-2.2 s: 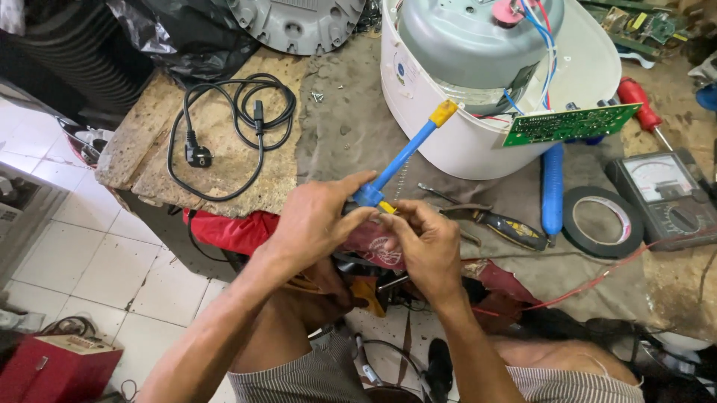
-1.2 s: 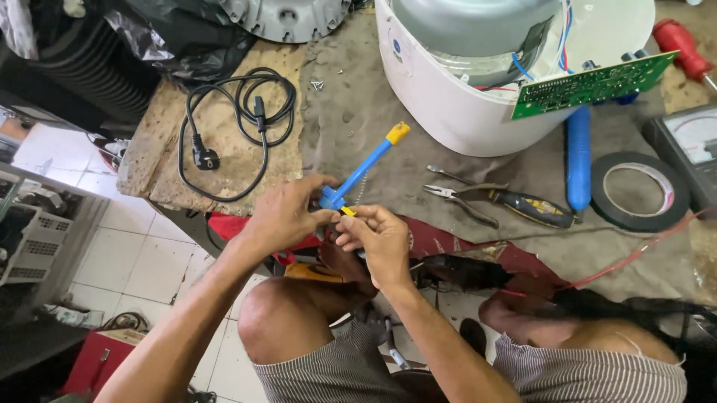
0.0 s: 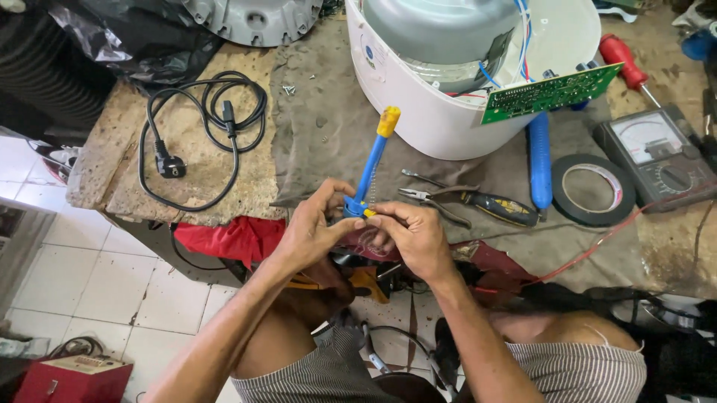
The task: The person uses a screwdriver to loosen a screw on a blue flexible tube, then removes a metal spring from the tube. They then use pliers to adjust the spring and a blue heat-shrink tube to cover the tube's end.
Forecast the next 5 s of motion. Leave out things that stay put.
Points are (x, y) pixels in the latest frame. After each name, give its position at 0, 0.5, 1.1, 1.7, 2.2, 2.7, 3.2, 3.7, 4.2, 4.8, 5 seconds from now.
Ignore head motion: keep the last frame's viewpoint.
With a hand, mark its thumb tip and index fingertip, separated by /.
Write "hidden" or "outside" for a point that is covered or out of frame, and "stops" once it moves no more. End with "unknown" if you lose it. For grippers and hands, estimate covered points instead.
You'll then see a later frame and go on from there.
blue desoldering pump plunger with yellow cap and springs: (365, 185) (370, 182) (364, 184) (360, 183) (343, 178) (351, 185) (363, 186) (363, 192) (348, 200) (334, 189) (337, 188)
left hand: (363, 227)/(355, 198) (368, 223)/(362, 185) (383, 228)/(376, 200) (377, 208)/(382, 192) (366, 181)/(372, 181) (375, 185)/(385, 188) (377, 186)/(395, 192) (373, 188)/(389, 192) (371, 193)/(386, 199) (345, 171)/(352, 181) (353, 171)/(356, 179)
right hand: (373, 218)/(366, 210) (361, 210)/(364, 201) (384, 213)/(387, 184) (387, 203)/(404, 177) (393, 221)/(401, 210) (383, 231)/(390, 208) (396, 235)/(398, 214) (396, 235)/(404, 208) (389, 234)/(405, 204) (369, 226)/(367, 199) (373, 219)/(374, 198)

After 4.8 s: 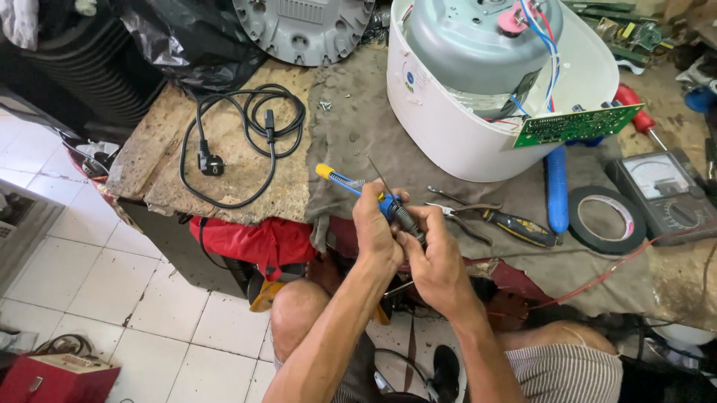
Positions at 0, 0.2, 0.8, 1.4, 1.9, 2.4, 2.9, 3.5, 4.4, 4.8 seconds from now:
blue desoldering pump plunger with yellow cap and springs: (371, 196) (374, 195) (388, 206) (386, 208) (385, 209) (388, 212) (386, 213) (386, 218) stops
left hand: (383, 180)/(386, 191) (388, 181)/(389, 190) (406, 194)/(403, 207) (398, 203)/(397, 211) (397, 207)/(396, 218) (400, 209)/(401, 223) (398, 210)/(398, 220) (396, 214)/(396, 224) (401, 218)/(399, 226) (400, 219)/(399, 227)
right hand: (403, 232)/(403, 207) (408, 225)/(410, 207) (425, 250)/(424, 235) (420, 260)/(425, 238) (419, 272)/(424, 252) (421, 284)/(426, 254) (417, 282)/(423, 251) (420, 296)/(425, 264) (428, 310)/(430, 276) (428, 313)/(429, 281)

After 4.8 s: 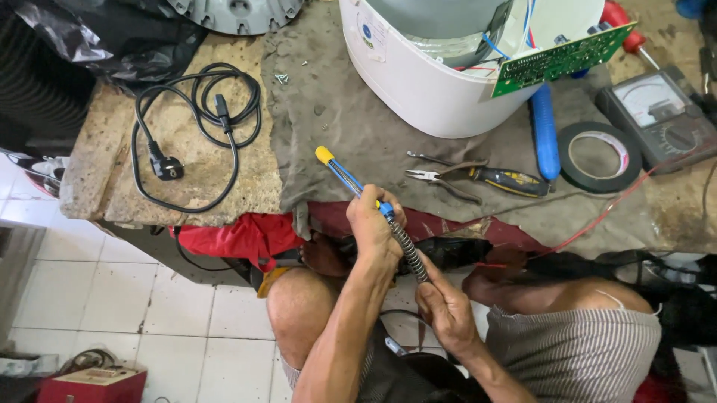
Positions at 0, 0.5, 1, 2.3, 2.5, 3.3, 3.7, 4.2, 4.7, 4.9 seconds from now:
blue desoldering pump plunger with yellow cap and springs: (369, 197) (372, 197) (372, 198) (388, 198) (385, 197) (412, 182) (419, 199) (424, 211) (421, 222) (419, 221)
left hand: (381, 194)/(380, 203) (385, 193)/(385, 203) (382, 192)/(385, 204) (406, 195)/(401, 202) (406, 189)/(402, 200) (421, 193)/(417, 171) (425, 197)/(413, 193) (429, 204)/(424, 207) (426, 217)/(422, 221) (428, 219)/(423, 223)
right hand: (424, 286)/(421, 251) (425, 288)/(423, 254) (422, 289)/(424, 253) (419, 265)/(424, 229) (418, 248)/(423, 234) (435, 231)/(428, 221) (436, 248)/(437, 239) (480, 236)/(463, 221) (422, 189)/(427, 159) (420, 182)/(429, 154)

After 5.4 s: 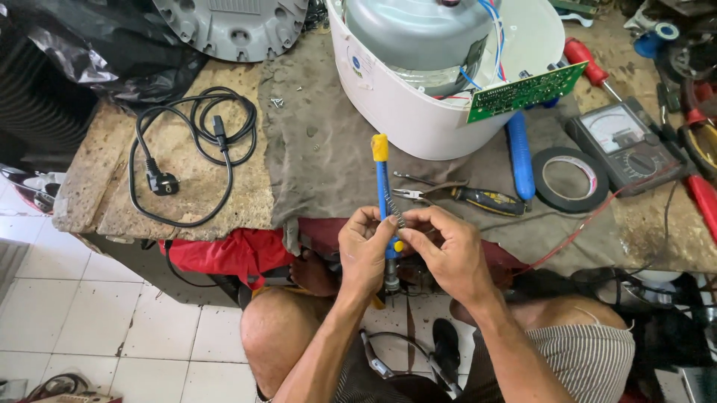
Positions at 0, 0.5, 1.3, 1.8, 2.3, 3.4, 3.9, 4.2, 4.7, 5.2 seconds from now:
blue desoldering pump plunger with yellow cap and springs: (389, 221) (390, 223) (393, 246) (376, 237) (385, 231) (390, 252) (356, 230) (358, 227) (357, 231) (356, 236)
left hand: (397, 217)/(390, 217) (398, 219)/(393, 221) (400, 247)/(400, 245) (382, 236)/(380, 236) (394, 235)/(387, 229) (396, 253)/(394, 254) (362, 231)/(353, 227) (365, 233)/(366, 214) (400, 249)/(384, 235) (393, 246)/(375, 249)
right hand: (399, 231)/(400, 219) (398, 218)/(399, 213) (397, 181)/(398, 189) (396, 191)/(393, 196) (389, 227)/(388, 230) (398, 218)/(396, 206) (388, 249)/(381, 242) (384, 278)/(376, 280) (380, 269)/(368, 254) (396, 298)/(392, 294)

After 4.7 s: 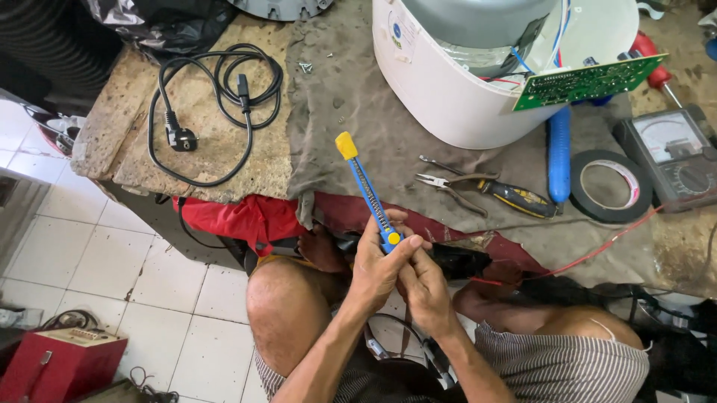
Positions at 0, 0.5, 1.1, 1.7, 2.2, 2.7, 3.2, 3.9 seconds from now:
blue desoldering pump plunger with yellow cap and springs: (378, 212) (374, 217) (375, 221) (382, 223) (376, 224) (379, 225) (391, 221) (387, 230)
left hand: (421, 236)/(405, 220) (414, 232)/(393, 233) (417, 241)/(381, 226) (387, 230)/(379, 228) (374, 224)/(371, 228) (379, 224)/(376, 228) (402, 229)/(395, 226) (389, 225)/(381, 223)
right hand: (396, 255)/(385, 237) (407, 285)/(402, 281) (407, 281)/(406, 273) (408, 284)/(407, 275) (403, 290)/(410, 263) (410, 290)/(406, 264) (428, 285)/(423, 260) (426, 293)/(419, 270)

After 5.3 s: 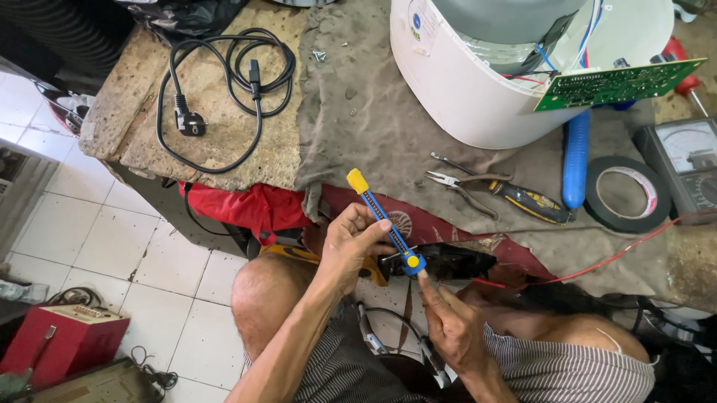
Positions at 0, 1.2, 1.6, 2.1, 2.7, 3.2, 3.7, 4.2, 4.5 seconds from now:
blue desoldering pump plunger with yellow cap and springs: (394, 235) (385, 212) (387, 189) (367, 141) (369, 147) (337, 139) (317, 197) (308, 287) (298, 317)
blue desoldering pump barrel tube: (576, 160) (576, 160) (576, 160) (587, 149) (531, 271) (493, 258) (492, 269) (460, 287) (449, 288)
left hand: (389, 222)/(380, 221) (401, 220)/(414, 224) (398, 187)/(417, 208) (359, 126)/(379, 144) (364, 138)/(384, 148) (341, 142)/(357, 148) (331, 202)/(343, 204) (329, 295)/(341, 282) (326, 319)/(333, 302)
right hand: (429, 298)/(423, 274) (418, 272)/(426, 252) (427, 259)/(427, 241) (578, 165)/(600, 162) (538, 315)/(574, 274) (479, 283)/(473, 254) (489, 275)/(480, 260) (467, 289)/(454, 278) (456, 289)/(442, 281)

